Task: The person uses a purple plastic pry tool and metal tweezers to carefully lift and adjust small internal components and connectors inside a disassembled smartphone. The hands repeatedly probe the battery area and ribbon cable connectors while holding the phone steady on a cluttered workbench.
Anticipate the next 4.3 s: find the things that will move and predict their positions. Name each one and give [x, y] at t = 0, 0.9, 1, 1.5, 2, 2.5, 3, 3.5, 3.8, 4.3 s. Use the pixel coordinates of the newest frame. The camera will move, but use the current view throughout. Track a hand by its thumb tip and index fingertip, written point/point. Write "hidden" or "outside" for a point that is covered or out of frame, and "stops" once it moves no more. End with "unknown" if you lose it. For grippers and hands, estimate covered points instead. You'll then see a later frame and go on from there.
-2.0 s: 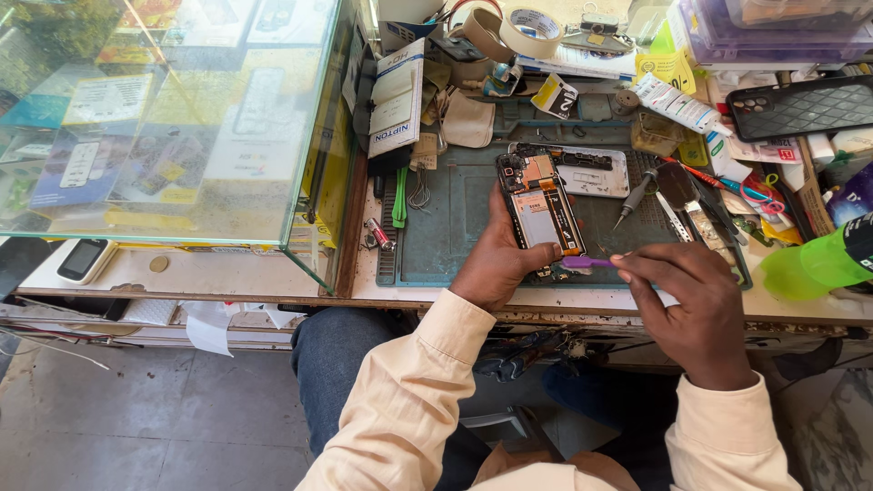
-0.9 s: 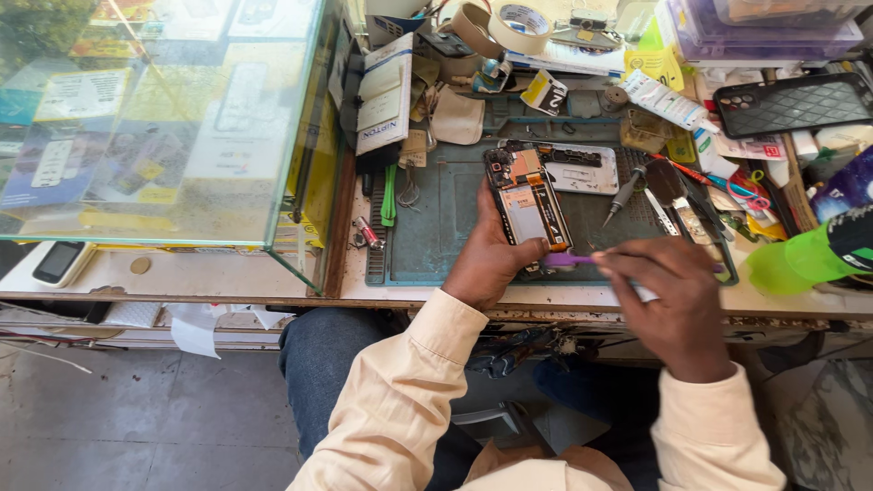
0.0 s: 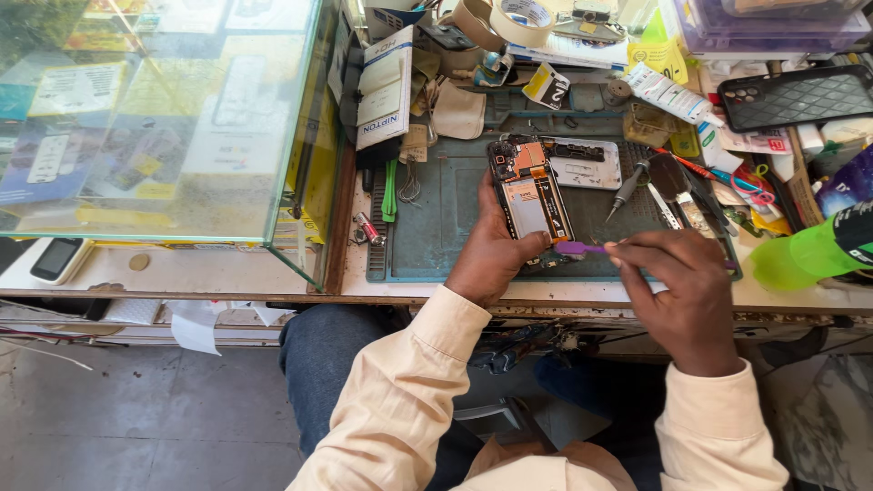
purple plastic brush-like tool: [602, 250] [596, 249] [597, 250] [582, 254] [602, 247] [581, 254] [595, 249] [594, 247] [596, 247] [589, 250]
right hand: [623, 258]/[613, 245] [612, 258]/[607, 246] [615, 258]/[608, 248] [602, 265]/[595, 255] [620, 255]/[612, 243] [603, 266]/[593, 255] [611, 257]/[606, 246] [609, 256]/[607, 244] [606, 255]/[605, 243] [600, 262]/[598, 250]

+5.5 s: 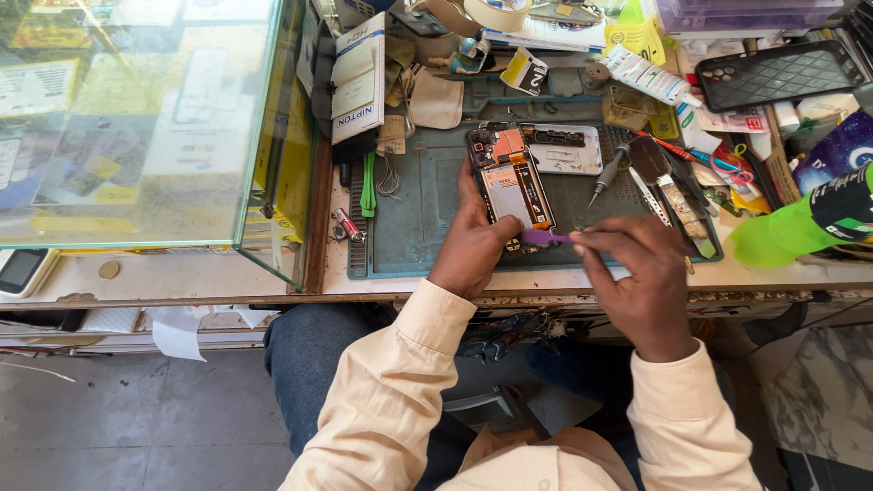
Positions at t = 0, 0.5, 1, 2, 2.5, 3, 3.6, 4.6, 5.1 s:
purple plastic brush-like tool: [569, 239] [581, 234] [565, 242] [569, 237] [645, 188] [657, 173] [663, 177] stops
left hand: [519, 224]/[482, 146] [519, 225]/[481, 147] [519, 225]/[481, 147] [519, 227]/[476, 146] [512, 220]/[474, 147] [500, 204]/[477, 144] [506, 210]/[479, 144] [502, 201]/[489, 159] [497, 206]/[490, 157]
right hand: [583, 248]/[581, 238] [597, 242]/[590, 229] [578, 251]/[575, 240] [578, 245]/[576, 236] [649, 198]/[656, 192] [656, 173]/[658, 164] [555, 245]/[563, 228] [665, 232]/[679, 212] [669, 213]/[673, 195]

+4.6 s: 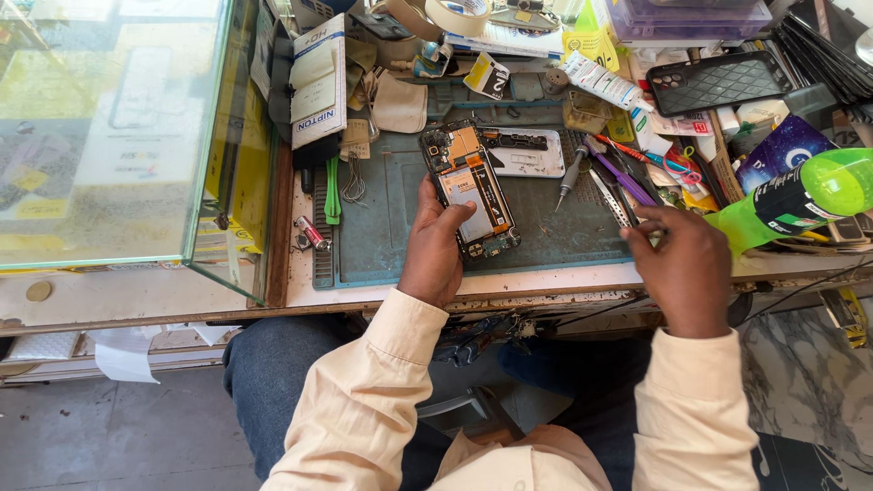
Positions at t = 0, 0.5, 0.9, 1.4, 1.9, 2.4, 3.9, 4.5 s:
metal tweezers: [621, 215] [628, 220] [565, 235] [556, 236] [557, 238] [562, 240] [610, 227] [610, 224]
right hand: [626, 234]/[639, 214] [630, 216]/[632, 198] [538, 245]/[543, 235] [527, 253]/[533, 240] [525, 255]/[528, 243] [528, 256]/[536, 244] [572, 234]/[587, 224] [579, 228]/[596, 222]

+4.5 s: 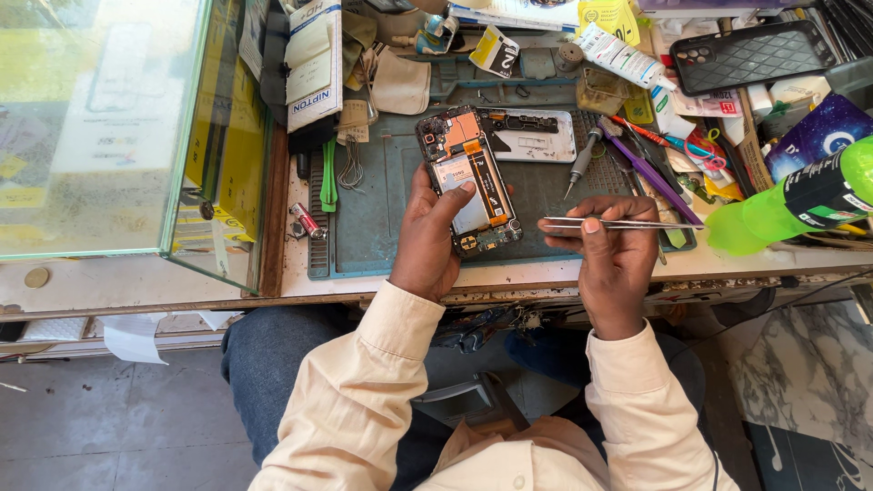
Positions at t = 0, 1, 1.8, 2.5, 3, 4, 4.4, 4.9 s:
metal tweezers: [622, 224] [582, 280] [619, 220] [554, 263] [554, 262] [564, 252] [559, 253] [555, 255]
left hand: [470, 184]/[459, 148] [449, 176]/[452, 143] [428, 168]/[466, 144] [374, 163]/[460, 141] [377, 164]/[462, 141] [392, 173]/[452, 139] [400, 171]/[457, 141] [402, 169]/[462, 142]
right hand: [590, 218]/[609, 212] [559, 254]/[558, 247] [676, 221]/[615, 211] [516, 252]/[528, 244] [514, 251]/[527, 242] [533, 243]/[545, 233] [523, 243]/[538, 234] [519, 245]/[534, 236]

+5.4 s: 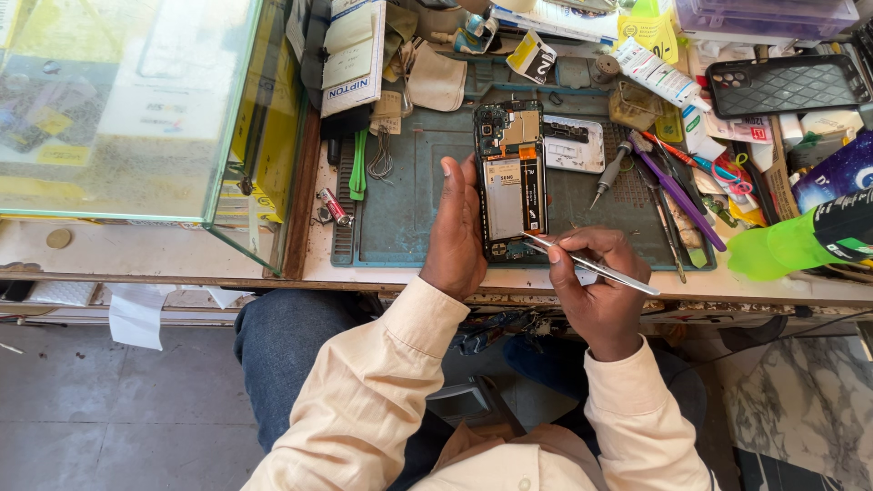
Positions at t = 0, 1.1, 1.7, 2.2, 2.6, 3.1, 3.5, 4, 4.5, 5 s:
disassembled smartphone: [511, 180] [509, 180] [508, 181] [508, 181] [510, 181] [509, 180] [504, 179] [492, 171] [494, 174] [500, 174]
metal tweezers: [591, 263] [591, 263] [592, 264] [593, 265] [593, 266] [593, 264] [613, 266] [611, 303] [623, 299] [600, 261]
left hand: [443, 162]/[502, 143] [437, 163]/[502, 142] [432, 164]/[501, 142] [433, 160]/[508, 142] [433, 160]/[509, 144] [430, 161]/[506, 145] [427, 159]/[504, 140] [416, 161]/[484, 135] [419, 160]/[488, 134] [416, 158]/[496, 135]
right hand: [553, 250]/[571, 243] [555, 251]/[572, 245] [554, 252]/[572, 247] [553, 253]/[569, 246] [554, 253]/[571, 247] [557, 253]/[574, 247] [584, 259]/[598, 246] [575, 289]/[590, 281] [590, 286]/[606, 281] [564, 250]/[577, 241]

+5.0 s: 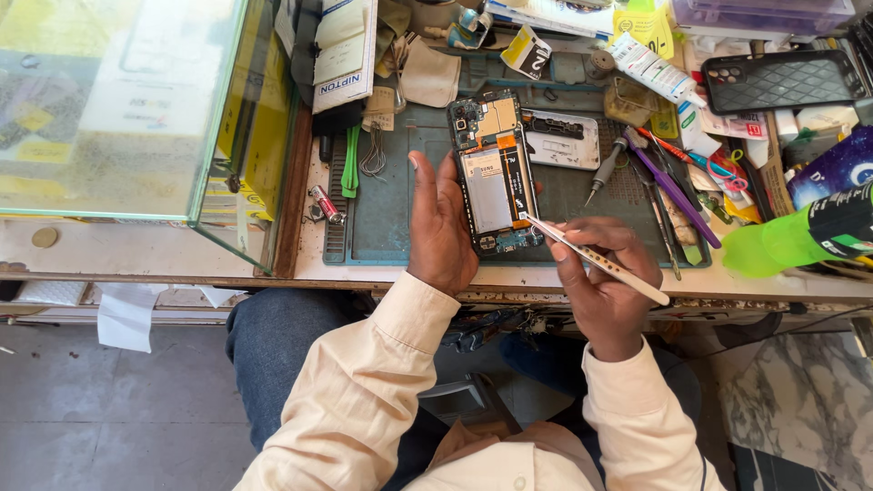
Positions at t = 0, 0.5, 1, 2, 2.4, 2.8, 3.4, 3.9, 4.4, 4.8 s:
metal tweezers: [596, 259] [586, 261] [586, 263] [571, 266] stops
right hand: [559, 248]/[573, 239] [543, 247]/[552, 239] [544, 246]/[551, 241] [531, 248]/[536, 243] [533, 247]/[538, 243] [533, 248]/[537, 242] [531, 249]/[535, 243] stops

